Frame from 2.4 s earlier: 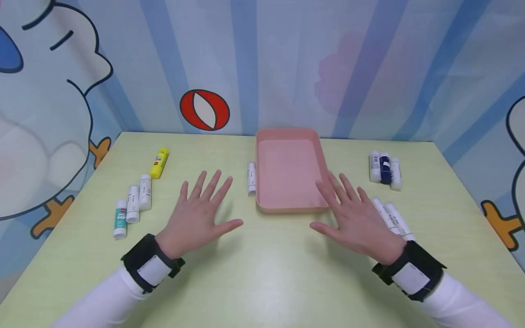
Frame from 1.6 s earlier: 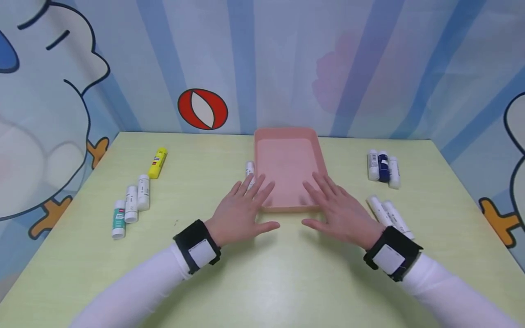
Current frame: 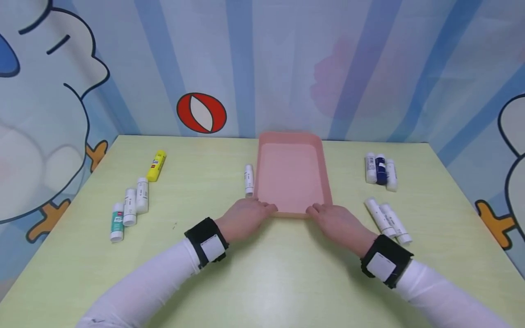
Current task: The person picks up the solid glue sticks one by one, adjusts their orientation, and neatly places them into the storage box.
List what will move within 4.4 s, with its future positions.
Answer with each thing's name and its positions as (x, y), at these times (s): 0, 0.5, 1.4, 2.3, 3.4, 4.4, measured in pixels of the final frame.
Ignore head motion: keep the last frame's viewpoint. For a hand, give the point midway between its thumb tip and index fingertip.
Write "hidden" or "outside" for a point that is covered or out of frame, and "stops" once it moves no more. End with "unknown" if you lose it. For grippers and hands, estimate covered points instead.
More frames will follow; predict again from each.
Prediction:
pink rectangular tray: (291, 175) (295, 182) (292, 191) (289, 203) (287, 204) (290, 220)
left hand: (268, 211) (264, 215) (246, 215) (237, 210) stops
right hand: (311, 212) (305, 224) (284, 236) (281, 210) (329, 179) (338, 210)

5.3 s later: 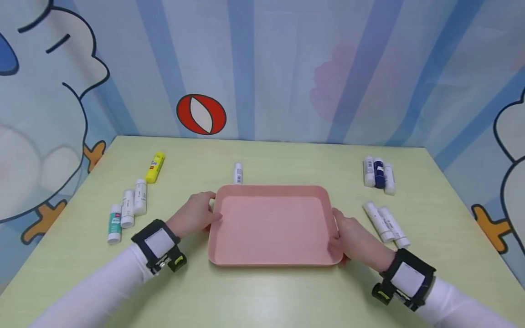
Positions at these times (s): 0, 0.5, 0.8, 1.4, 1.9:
left hand: (224, 204) (224, 203) (225, 204) (221, 172) (240, 161)

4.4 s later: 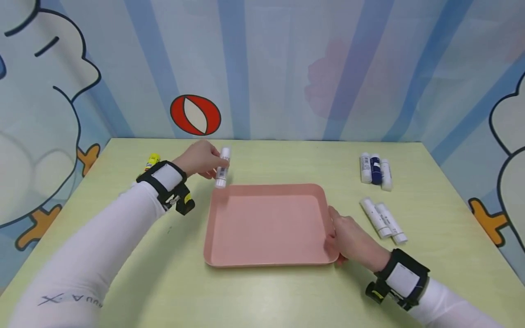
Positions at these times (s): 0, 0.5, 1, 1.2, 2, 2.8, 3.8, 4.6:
white glue stick: (223, 168) (227, 203) (224, 220) (223, 222) (219, 225) stops
left hand: (228, 166) (235, 189) (236, 204) (234, 207) (232, 202) (218, 206) (219, 210) (220, 211)
right hand: (321, 218) (321, 218) (320, 218) (321, 218) (321, 218) (321, 218) (375, 197) (375, 211)

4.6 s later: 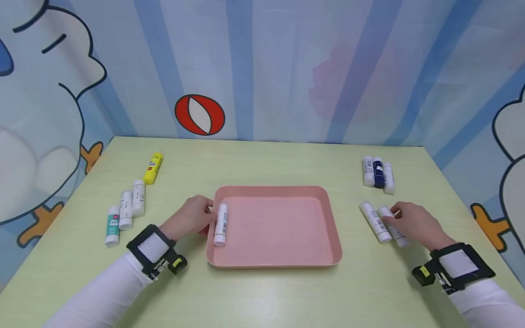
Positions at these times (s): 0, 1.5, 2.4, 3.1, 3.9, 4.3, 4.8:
white glue stick: (395, 226) (362, 198) (265, 219) (246, 221) (233, 224) stops
right hand: (378, 214) (345, 186) (259, 208) (239, 205) (234, 212) (244, 200) (291, 193)

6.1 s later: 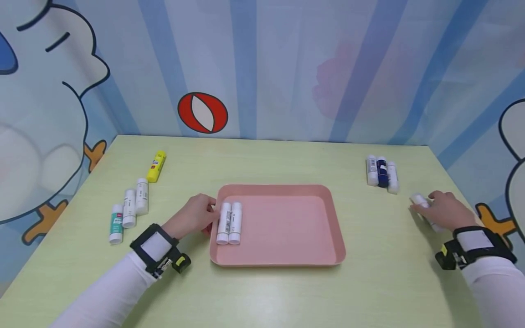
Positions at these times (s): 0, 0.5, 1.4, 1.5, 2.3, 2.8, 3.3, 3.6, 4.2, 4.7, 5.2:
white glue stick: (428, 212) (426, 212) (389, 188) (378, 184) (289, 191) (263, 220) (254, 223) (249, 224) stops
right hand: (409, 201) (410, 207) (374, 183) (364, 179) (281, 184) (260, 208) (252, 213) (249, 214) (250, 203) (292, 175) (345, 153)

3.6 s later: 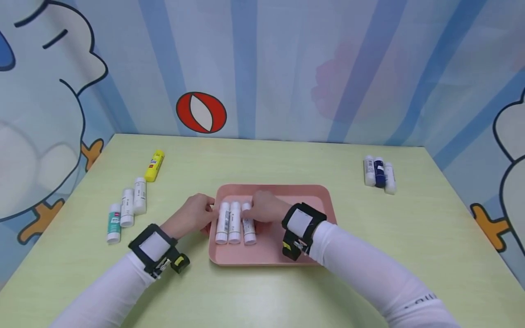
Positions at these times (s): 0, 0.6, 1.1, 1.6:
right hand: (248, 214) (249, 203) (290, 175) (343, 154)

